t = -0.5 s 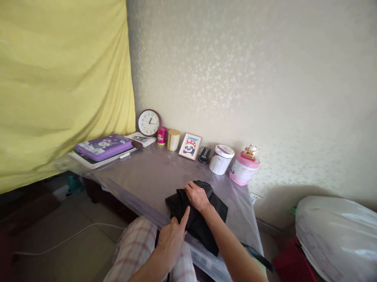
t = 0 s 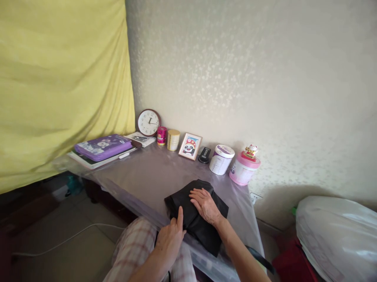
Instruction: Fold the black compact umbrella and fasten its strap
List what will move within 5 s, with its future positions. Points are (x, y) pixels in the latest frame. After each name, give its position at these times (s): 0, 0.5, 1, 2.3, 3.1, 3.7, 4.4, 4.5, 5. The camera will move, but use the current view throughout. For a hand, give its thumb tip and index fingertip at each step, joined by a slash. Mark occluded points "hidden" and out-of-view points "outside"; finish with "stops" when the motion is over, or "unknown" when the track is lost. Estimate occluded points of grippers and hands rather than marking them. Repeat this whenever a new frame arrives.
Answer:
right hand: (193, 200)/(189, 197) (195, 188)/(193, 186) (199, 182)/(198, 184) (225, 227)/(216, 221) (188, 188)/(184, 187) (185, 191)/(183, 193) (192, 204)/(187, 200) (195, 199)/(191, 194) (194, 194)/(189, 191)

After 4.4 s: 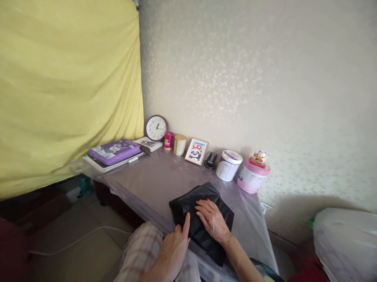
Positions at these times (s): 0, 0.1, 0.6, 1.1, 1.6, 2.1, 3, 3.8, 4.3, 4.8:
black compact umbrella: (200, 218) (200, 217) (201, 218) (200, 218) (200, 219) (202, 217) (200, 216) (203, 225) (202, 226) (204, 223)
left hand: (184, 237)/(189, 216) (184, 238)/(189, 216) (183, 237)/(187, 217) (183, 236)/(187, 218) (184, 236)/(187, 216) (186, 235)/(185, 214) (186, 232)/(184, 213) (189, 243)/(188, 223) (189, 246)/(198, 220) (189, 242)/(192, 220)
right hand: (199, 211)/(194, 207) (202, 205)/(198, 200) (201, 200)/(196, 197) (189, 200)/(188, 196) (205, 200)/(201, 198) (238, 225)/(232, 221) (230, 228)/(221, 225) (197, 198)/(194, 199) (196, 200)/(193, 200) (196, 217)/(192, 214)

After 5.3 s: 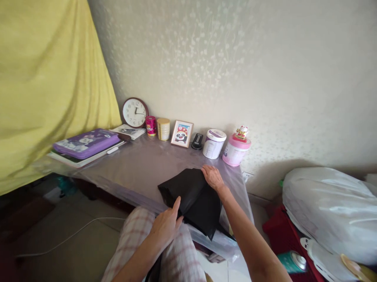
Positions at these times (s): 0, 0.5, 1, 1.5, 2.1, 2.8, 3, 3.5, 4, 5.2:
black compact umbrella: (192, 197) (191, 198) (188, 197) (192, 197) (192, 198) (194, 196) (193, 200) (191, 195) (187, 178) (178, 182)
left hand: (179, 216)/(179, 198) (180, 216)/(179, 198) (182, 216)/(180, 198) (191, 218)/(180, 200) (185, 217)/(179, 200) (184, 219)/(180, 200) (183, 219)/(181, 200) (184, 220)/(184, 198) (180, 213)/(182, 190) unknown
right hand: (201, 169)/(198, 170) (199, 173)/(196, 172) (209, 191)/(205, 185) (206, 244)/(200, 240) (219, 202)/(217, 194) (208, 232)/(200, 230) (218, 204)/(213, 204) (204, 193)/(203, 186) (198, 173)/(199, 171) (187, 171)/(195, 163)

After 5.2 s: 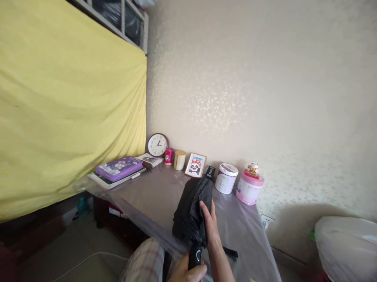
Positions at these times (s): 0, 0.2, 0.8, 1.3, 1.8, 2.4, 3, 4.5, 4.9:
black compact umbrella: (194, 213) (193, 215) (193, 214) (198, 219) (198, 220) (199, 221) (203, 225) (206, 231) (208, 233)
right hand: (203, 202)/(209, 195) (201, 204)/(211, 195) (198, 206)/(215, 198) (205, 208)/(216, 202) (206, 211)/(215, 202) (204, 213)/(218, 205) (210, 215)/(218, 207) (208, 217)/(214, 212) (208, 217)/(214, 214)

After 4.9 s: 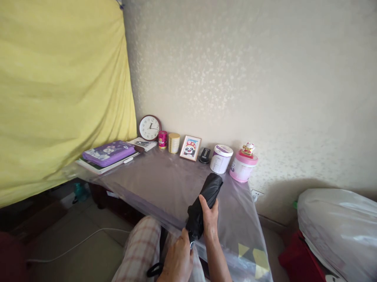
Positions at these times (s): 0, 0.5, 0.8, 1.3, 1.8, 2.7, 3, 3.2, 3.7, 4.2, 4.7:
black compact umbrella: (201, 209) (199, 213) (198, 212) (198, 215) (193, 218) (191, 218) (194, 215) (196, 214) (198, 214) stops
right hand: (202, 196)/(208, 193) (203, 195)/(201, 195) (201, 196)/(206, 193) (202, 198)/(204, 197) (196, 199)/(199, 197) (194, 202)/(195, 199) (198, 199)/(197, 195) (198, 199)/(200, 195) (200, 198)/(203, 196) (201, 199)/(202, 197) (203, 200)/(199, 200)

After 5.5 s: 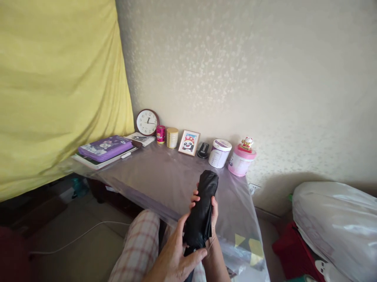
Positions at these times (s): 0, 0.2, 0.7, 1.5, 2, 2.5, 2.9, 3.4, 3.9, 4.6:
black compact umbrella: (200, 213) (198, 213) (192, 206) (179, 210) (176, 210) (187, 206) (190, 211) (188, 206) (187, 205) (178, 208)
left hand: (200, 249)/(194, 214) (200, 248)/(190, 213) (193, 229)/(181, 201) (178, 209)/(182, 235) (173, 207)/(177, 235) (184, 224)/(178, 202) (195, 231)/(183, 206) (182, 228)/(177, 204) (182, 227)/(169, 201) (181, 220)/(177, 223)
right hand: (211, 196)/(200, 187) (209, 196)/(197, 190) (194, 194)/(192, 192) (197, 188)/(188, 188) (196, 190)/(188, 189) (192, 190)/(190, 191) (203, 192)/(192, 191) (200, 189)/(187, 191) (196, 192)/(188, 192) (192, 194)/(187, 189)

